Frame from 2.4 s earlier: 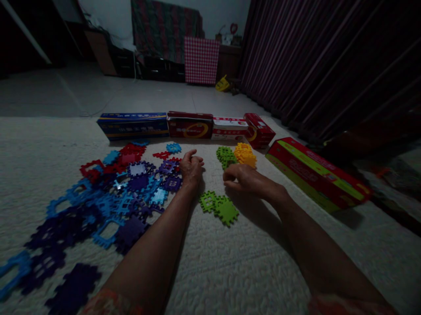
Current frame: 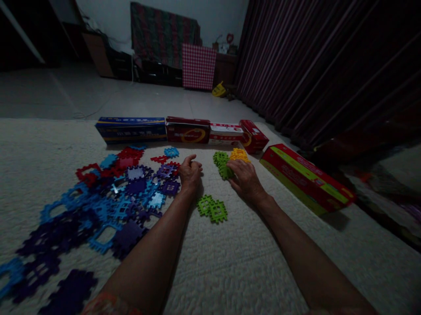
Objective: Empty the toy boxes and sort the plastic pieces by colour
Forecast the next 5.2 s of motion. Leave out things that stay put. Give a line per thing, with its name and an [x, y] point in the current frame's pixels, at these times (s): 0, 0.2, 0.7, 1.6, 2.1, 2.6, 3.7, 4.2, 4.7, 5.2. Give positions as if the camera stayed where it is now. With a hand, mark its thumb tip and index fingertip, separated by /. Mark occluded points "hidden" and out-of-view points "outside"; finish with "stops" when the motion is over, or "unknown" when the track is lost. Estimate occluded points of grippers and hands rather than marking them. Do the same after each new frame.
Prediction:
green window tile: [218, 212] [218, 212] [216, 212] [227, 210] [226, 194] hidden [228, 174] stops
green cut-out tile: [206, 206] [206, 206] [206, 206] [206, 206] [206, 206] [206, 206] [206, 206] [206, 205] [217, 197] [213, 196]
right hand: [231, 179]/[224, 166] [233, 179]/[225, 166] [224, 210]/[218, 201] [235, 215]/[227, 209] [232, 198]/[222, 187] unknown

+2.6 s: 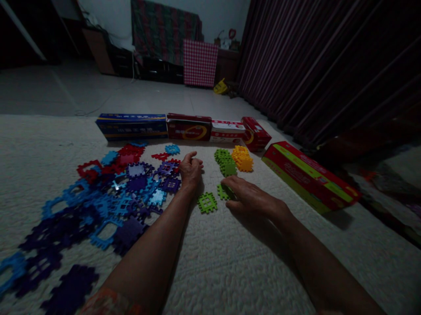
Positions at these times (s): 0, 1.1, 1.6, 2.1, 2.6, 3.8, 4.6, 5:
green cut-out tile: [207, 203] [207, 203] [207, 202] [218, 195] [215, 193] [231, 175] stops
left hand: [198, 161]/[197, 152] [197, 161]/[197, 152] [196, 161]/[194, 152] [196, 161]/[195, 152] [197, 161]/[195, 152] [197, 161]/[196, 152] [199, 173]/[203, 164] [158, 175]/[168, 166]

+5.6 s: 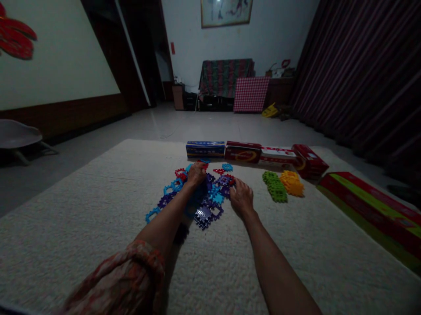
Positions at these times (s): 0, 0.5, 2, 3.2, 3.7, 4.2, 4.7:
red toothed tile: hidden hidden [209, 175] [226, 190] [226, 190] [226, 190] hidden
solid red tile: hidden hidden hidden [198, 177] [197, 176] [207, 168] [233, 190]
left hand: [202, 169]/[206, 165] [208, 164]/[204, 161] [210, 179]/[213, 166] [200, 182]/[197, 176] [198, 181]/[197, 181] [206, 173]/[209, 172] [226, 183]/[226, 179]
right hand: [232, 188]/[232, 179] [230, 186]/[229, 177] [234, 186]/[231, 180] [241, 195]/[235, 192] [241, 195]/[235, 192] [241, 194]/[236, 191] [244, 193]/[242, 186]

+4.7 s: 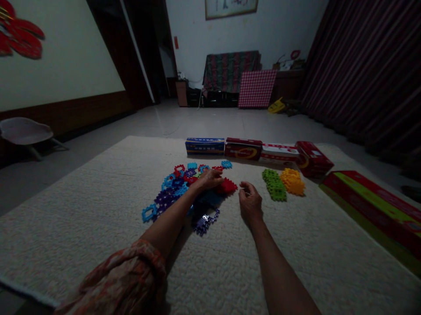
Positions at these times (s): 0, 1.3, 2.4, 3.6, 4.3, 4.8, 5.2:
red open-frame tile: [180, 169] [217, 172] [218, 182] stops
left hand: [223, 180]/[225, 176] [220, 174]/[218, 170] [181, 174]/[181, 169] [195, 189]/[199, 181] [195, 179]/[199, 177] [196, 183]/[196, 182] [194, 183]/[196, 180]

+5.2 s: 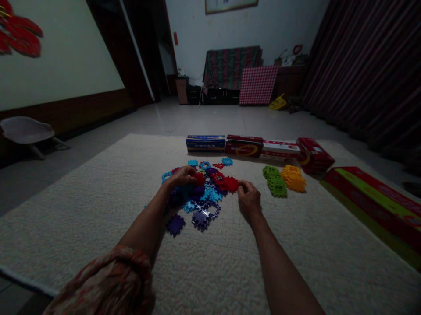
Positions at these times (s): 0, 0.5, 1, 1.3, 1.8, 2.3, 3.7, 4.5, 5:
solid red tile: [199, 179] [221, 174] [221, 179] [226, 182] [228, 182] [228, 180] [233, 182] hidden hidden
red cut-out tile: [218, 165] [218, 165] [218, 165] [218, 165] [218, 165] [218, 165] [220, 171] [235, 177] [236, 182]
left hand: [195, 180]/[196, 177] [220, 175]/[220, 171] [213, 176]/[216, 176] [218, 178]/[224, 177] [219, 186]/[228, 174] [220, 187]/[227, 175] [218, 175]/[217, 176] [230, 168]/[231, 175] [215, 175]/[216, 169]
right hand: [240, 186]/[236, 183] [242, 186]/[241, 180] [237, 188]/[234, 179] [237, 189]/[234, 179] [229, 192]/[229, 180] [235, 193]/[230, 180] [241, 186]/[239, 178] [246, 187]/[245, 176] [245, 187]/[243, 178]

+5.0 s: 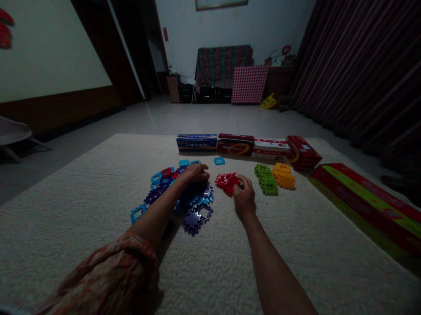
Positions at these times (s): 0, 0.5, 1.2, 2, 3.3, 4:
red toothed tile: hidden [208, 178] [209, 172] [220, 186] stops
light blue frame tile: [195, 164] [195, 164] hidden hidden [209, 162] [209, 172]
left hand: [206, 175]/[208, 169] [208, 178]/[204, 181] [211, 176]/[211, 168] [199, 167]/[199, 165] [207, 168]/[207, 167] [211, 172]/[209, 168]

